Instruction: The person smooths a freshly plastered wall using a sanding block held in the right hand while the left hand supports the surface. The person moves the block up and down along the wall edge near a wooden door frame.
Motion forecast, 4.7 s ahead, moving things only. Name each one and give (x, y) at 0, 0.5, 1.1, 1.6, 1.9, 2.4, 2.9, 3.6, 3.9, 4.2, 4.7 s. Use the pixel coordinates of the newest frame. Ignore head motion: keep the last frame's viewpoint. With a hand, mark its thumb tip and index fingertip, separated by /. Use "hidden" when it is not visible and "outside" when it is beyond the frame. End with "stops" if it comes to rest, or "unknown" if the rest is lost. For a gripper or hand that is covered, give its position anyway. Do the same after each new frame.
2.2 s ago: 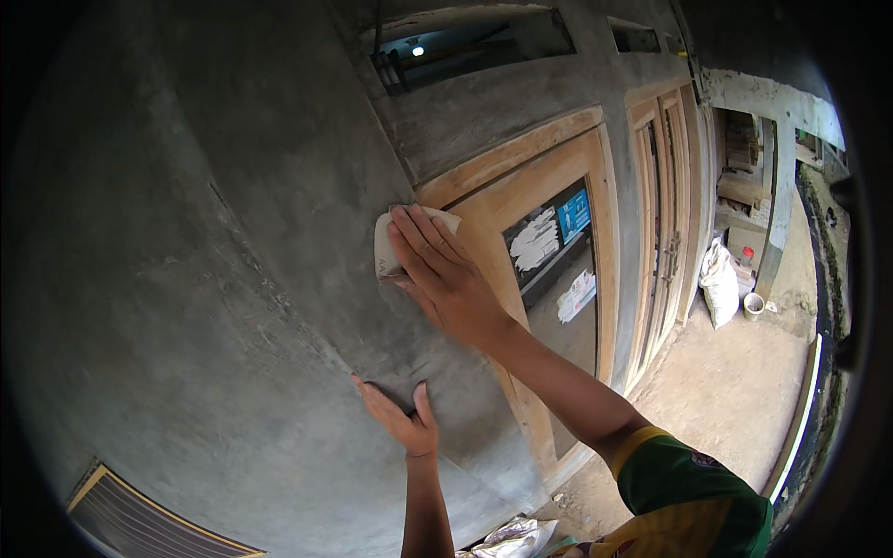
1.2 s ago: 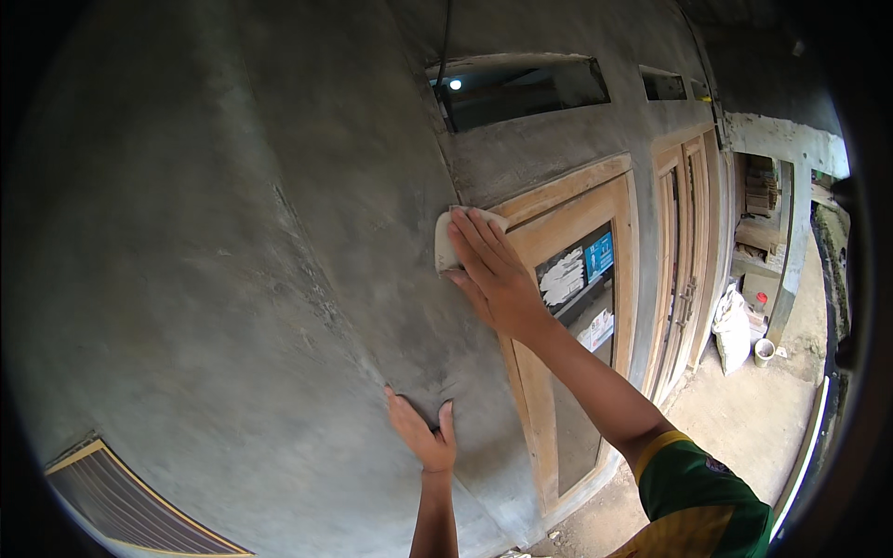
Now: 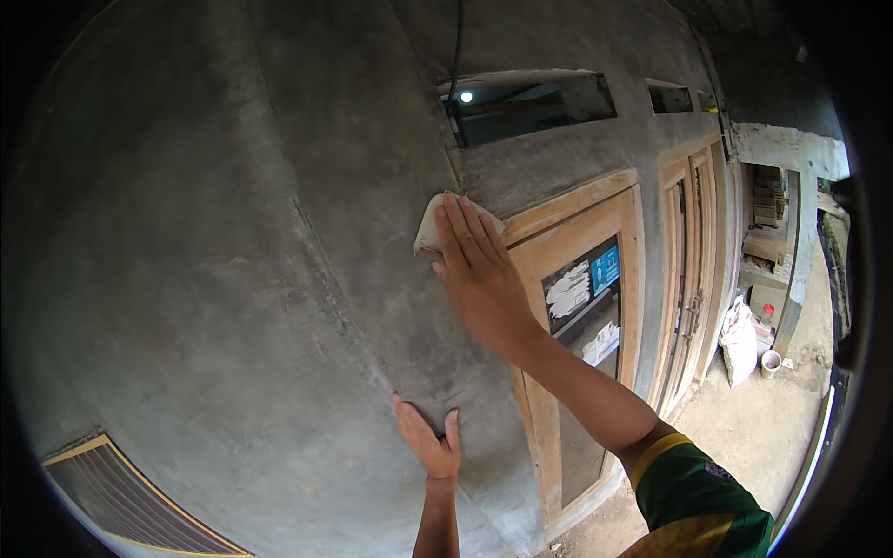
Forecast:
off-white sanding block: (456, 226) (444, 177) (435, 148) (418, 160) (405, 118) (401, 116) (400, 119) (393, 107) (387, 77) (400, 78) (384, 65)
left hand: (451, 414)/(401, 402) (431, 366)/(370, 347) stops
right hand: (431, 245)/(438, 188) (423, 214)/(433, 153) (415, 190)/(425, 133) (394, 182)/(398, 126) (391, 166)/(396, 110) (381, 146)/(381, 93) (379, 147)/(378, 96) (374, 141)/(377, 89) (377, 128)/(382, 74) (380, 115)/(386, 64) (376, 116)/(375, 62)

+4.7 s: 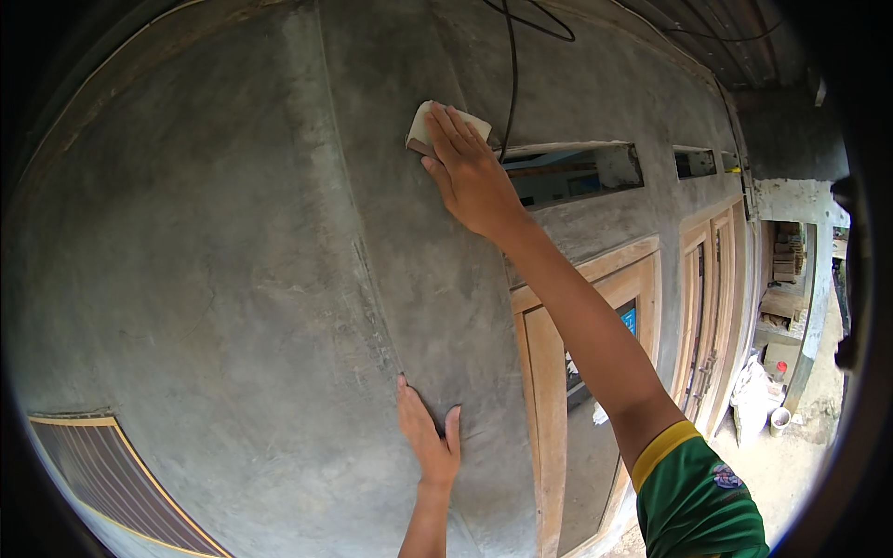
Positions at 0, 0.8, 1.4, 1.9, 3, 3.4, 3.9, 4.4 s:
off-white sanding block: (445, 131) (466, 135) (433, 168) (448, 133) (459, 158) (443, 147) (444, 126) (450, 131)
right hand: (433, 177)/(437, 128) (443, 169)/(461, 123) (413, 177)/(429, 135) (425, 172)/(439, 127) (443, 180)/(436, 138) (431, 172)/(427, 130) (432, 167)/(436, 125) (437, 170)/(435, 127)

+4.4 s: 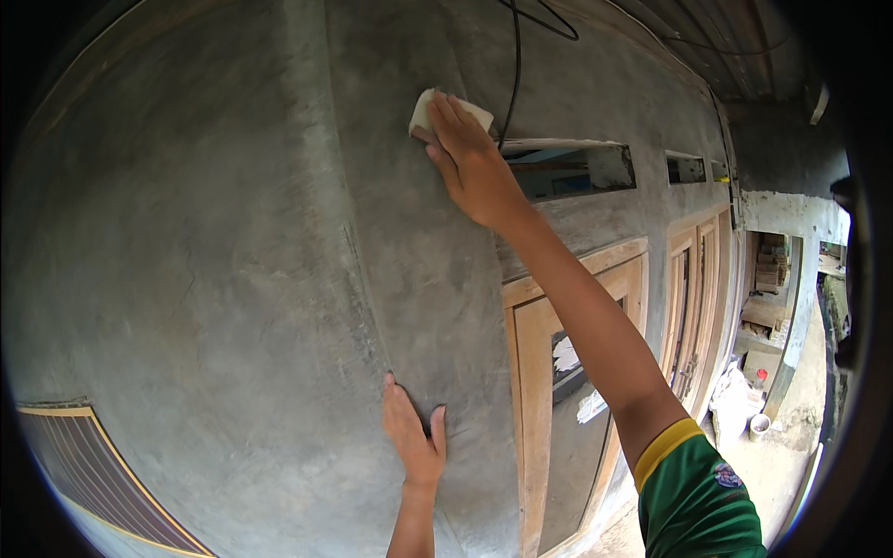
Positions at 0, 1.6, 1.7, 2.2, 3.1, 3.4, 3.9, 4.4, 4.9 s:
off-white sanding block: (448, 119) (447, 134) (464, 152) (453, 128) (413, 134) (422, 163) (410, 133) (393, 142) (385, 164)
right hand: (432, 158)/(433, 113) (441, 170)/(436, 126) (444, 166)/(434, 119) (441, 161)/(441, 116) (408, 182)/(404, 131) (405, 194)/(398, 144) (400, 190)/(402, 133) (385, 197)/(388, 141) (363, 202)/(361, 145)

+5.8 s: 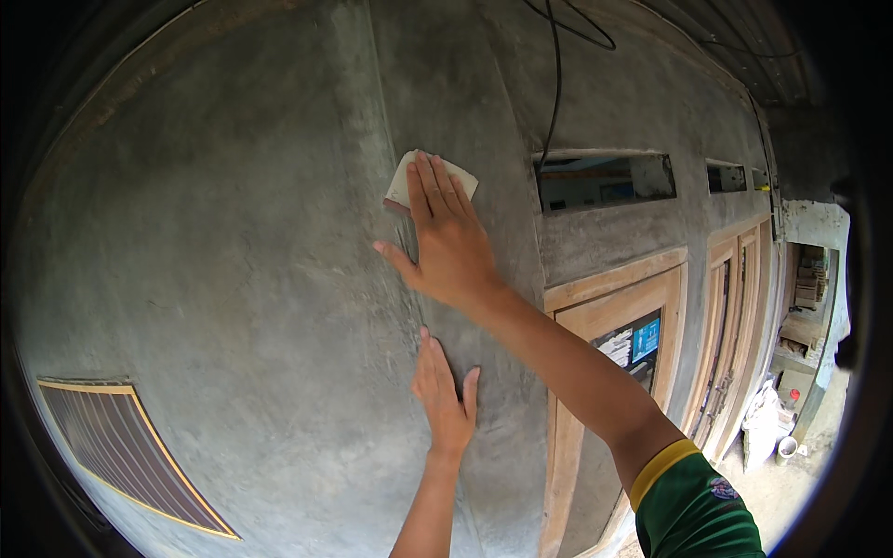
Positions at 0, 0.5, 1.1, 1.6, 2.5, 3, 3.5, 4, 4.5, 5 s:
off-white sanding block: (428, 184) (424, 171) (462, 165) (460, 195) (440, 201) (423, 176) (450, 213) (457, 235) (452, 278) (480, 243)
right hand: (383, 226)/(415, 155) (375, 236)/(414, 153) (412, 227)/(454, 151) (412, 243)/(447, 165) (389, 272)/(430, 183) (367, 256)/(412, 161) (411, 288)/(443, 207) (405, 290)/(449, 212) (401, 326)/(437, 238) (430, 307)/(475, 229)

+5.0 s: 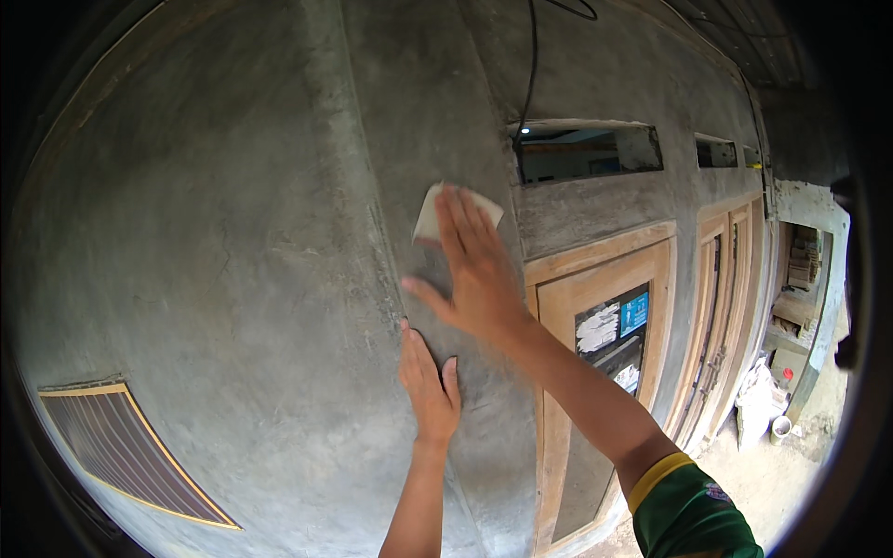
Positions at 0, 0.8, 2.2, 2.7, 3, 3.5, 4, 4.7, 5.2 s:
off-white sanding block: (456, 216) (478, 220) (480, 173) (492, 192) (481, 157) (503, 187) (505, 193) (497, 221) (468, 221)
right hand: (408, 283)/(450, 202) (444, 277)/(447, 198) (453, 245)/(473, 162) (452, 237)/(469, 158) (447, 228)/(473, 144) (463, 233)/(482, 150) (469, 256)/(493, 169) (458, 277)/(467, 194) (450, 288)/(450, 206)

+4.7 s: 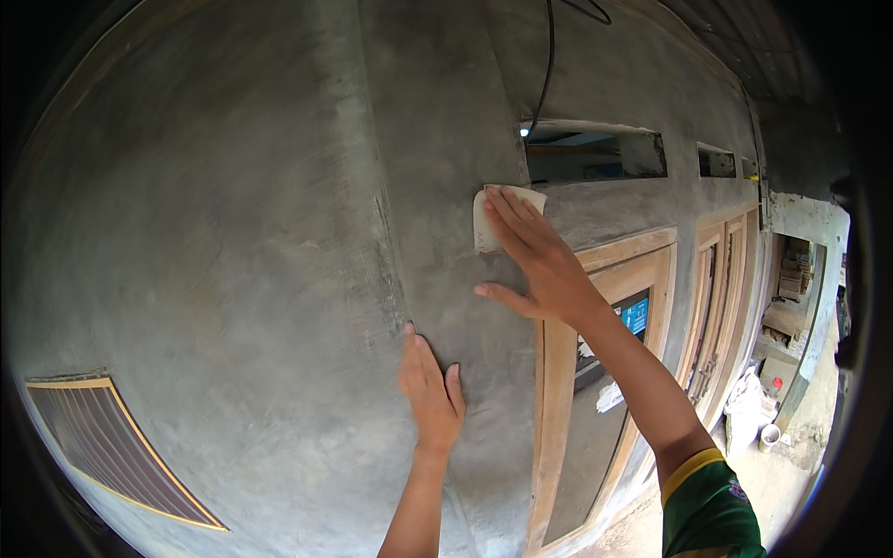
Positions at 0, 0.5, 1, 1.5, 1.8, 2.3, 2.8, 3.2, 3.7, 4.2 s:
off-white sanding block: (507, 219) (477, 218) (467, 238) (454, 282) (447, 284) (447, 280) (464, 298) (454, 311) (469, 405) (487, 421)
left hand: (451, 366)/(417, 335) (452, 366)/(417, 335) (449, 371)/(416, 338) (452, 414)/(429, 378) (457, 429)/(437, 391) (464, 454)/(445, 418) (469, 468)/(451, 429) (468, 482)/(454, 442) (468, 495)/(457, 458) (444, 463)/(432, 427)
right hand: (463, 276)/(477, 190) (455, 287)/(459, 202) (458, 310)/(461, 235) (430, 340)/(433, 269) (428, 350)/(437, 286) (416, 349)/(443, 279) (440, 334)/(457, 275) (434, 340)/(439, 286) (449, 416)/(461, 375) (470, 422)/(494, 385)

